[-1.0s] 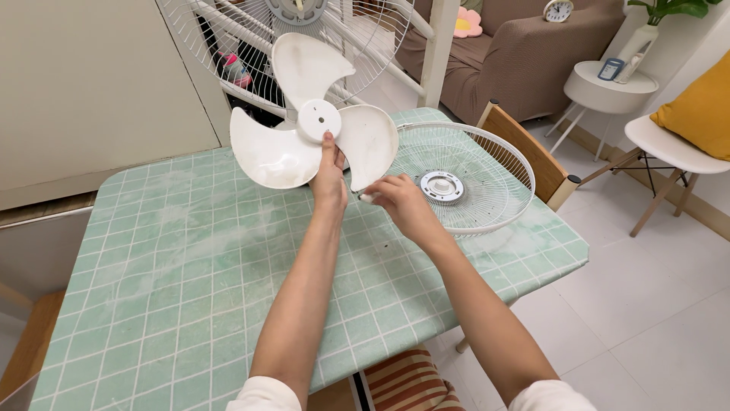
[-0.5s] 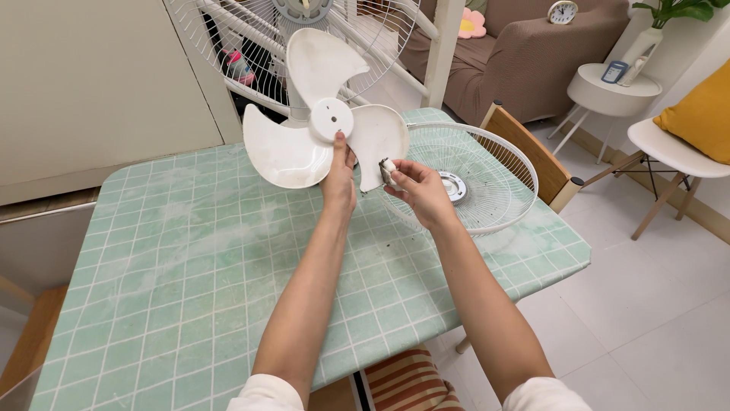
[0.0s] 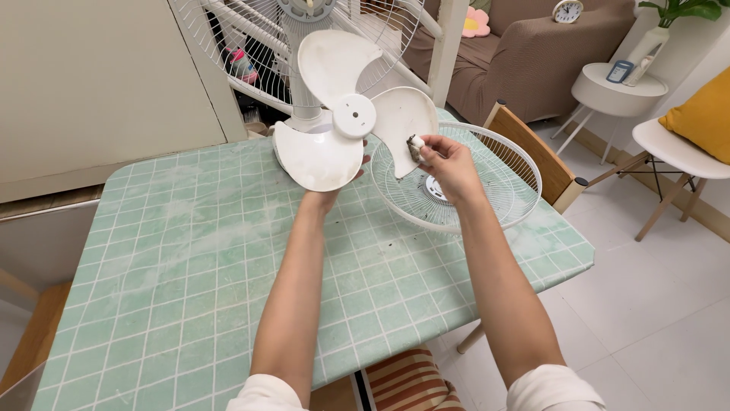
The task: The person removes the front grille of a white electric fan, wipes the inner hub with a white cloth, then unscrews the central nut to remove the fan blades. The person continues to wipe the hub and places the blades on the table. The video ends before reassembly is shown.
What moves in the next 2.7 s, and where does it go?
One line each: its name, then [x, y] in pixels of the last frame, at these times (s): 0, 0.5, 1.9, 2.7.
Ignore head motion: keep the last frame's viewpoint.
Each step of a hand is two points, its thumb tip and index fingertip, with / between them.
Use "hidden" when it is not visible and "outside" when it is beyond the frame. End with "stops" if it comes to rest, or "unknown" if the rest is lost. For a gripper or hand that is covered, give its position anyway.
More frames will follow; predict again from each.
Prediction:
white three-blade fan propeller: [354, 116] [364, 125] [341, 127] [319, 116]
small dirty white cloth: [416, 147] [431, 136] [364, 153] [363, 165]
left hand: [349, 154]/[355, 143] [298, 137]/[335, 150] [342, 153]/[338, 138] [328, 142]/[319, 132]
right hand: [422, 147]/[417, 142] [435, 135]/[430, 129] [373, 155]/[366, 146] [368, 171]/[366, 161]

